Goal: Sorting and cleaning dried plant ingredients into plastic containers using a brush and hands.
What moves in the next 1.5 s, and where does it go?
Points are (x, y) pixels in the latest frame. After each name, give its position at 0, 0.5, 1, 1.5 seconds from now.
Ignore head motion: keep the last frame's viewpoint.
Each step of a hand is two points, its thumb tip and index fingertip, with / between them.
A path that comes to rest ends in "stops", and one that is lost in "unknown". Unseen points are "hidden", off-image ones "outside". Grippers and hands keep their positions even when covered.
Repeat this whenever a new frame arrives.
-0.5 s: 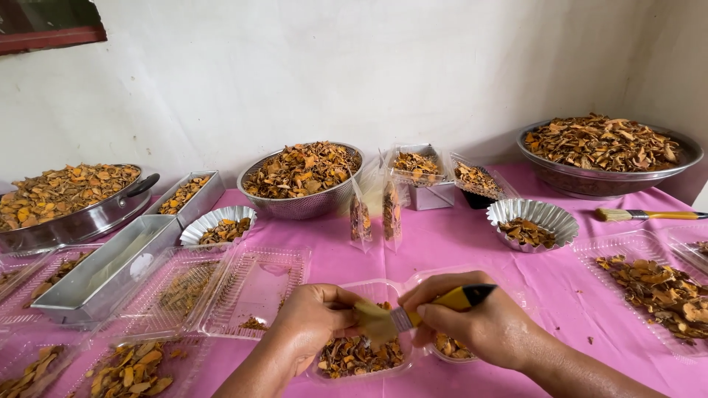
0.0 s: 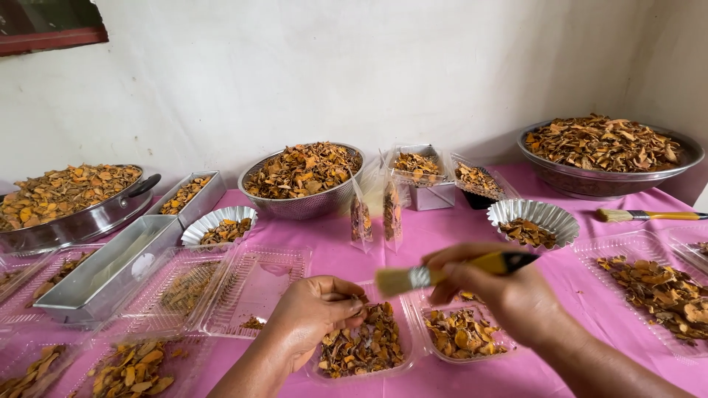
paintbrush with yellow and black handle: (454, 271) (499, 223) (494, 228) (496, 228)
left hand: (360, 306)/(364, 295) (440, 323)/(481, 302) (426, 348)/(446, 367) (383, 329)/(407, 331)
right hand: (444, 275)/(431, 270) (491, 217)/(476, 212) (484, 224)/(471, 219) (485, 226)/(472, 221)

